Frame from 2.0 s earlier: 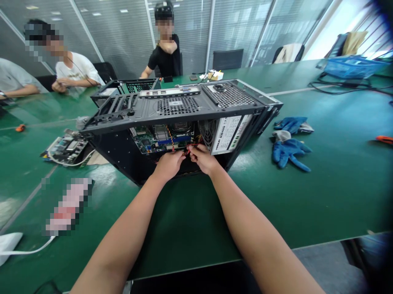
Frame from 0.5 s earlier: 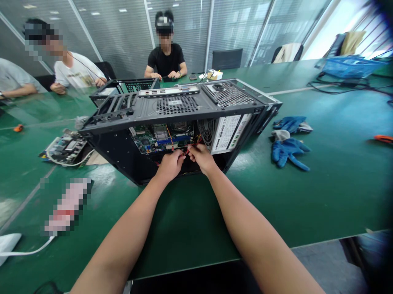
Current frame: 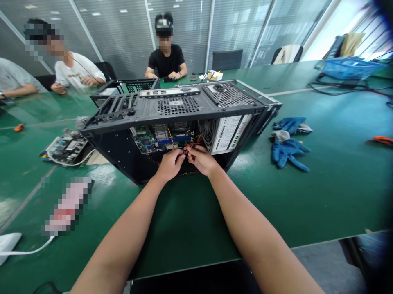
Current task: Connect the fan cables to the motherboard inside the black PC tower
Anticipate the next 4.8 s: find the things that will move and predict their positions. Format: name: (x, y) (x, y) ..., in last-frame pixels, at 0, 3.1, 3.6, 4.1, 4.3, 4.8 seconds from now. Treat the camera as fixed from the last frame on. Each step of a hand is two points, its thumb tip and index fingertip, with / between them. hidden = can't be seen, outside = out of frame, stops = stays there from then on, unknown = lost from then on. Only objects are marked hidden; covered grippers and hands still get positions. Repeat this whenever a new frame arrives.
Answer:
left hand: (184, 155)/(185, 157) (182, 161)/(183, 164) (181, 158)/(182, 160) (181, 159)/(181, 163) stops
right hand: (188, 148)/(187, 149) (184, 150)/(185, 155) (181, 151)/(183, 154) (181, 153)/(184, 156) stops

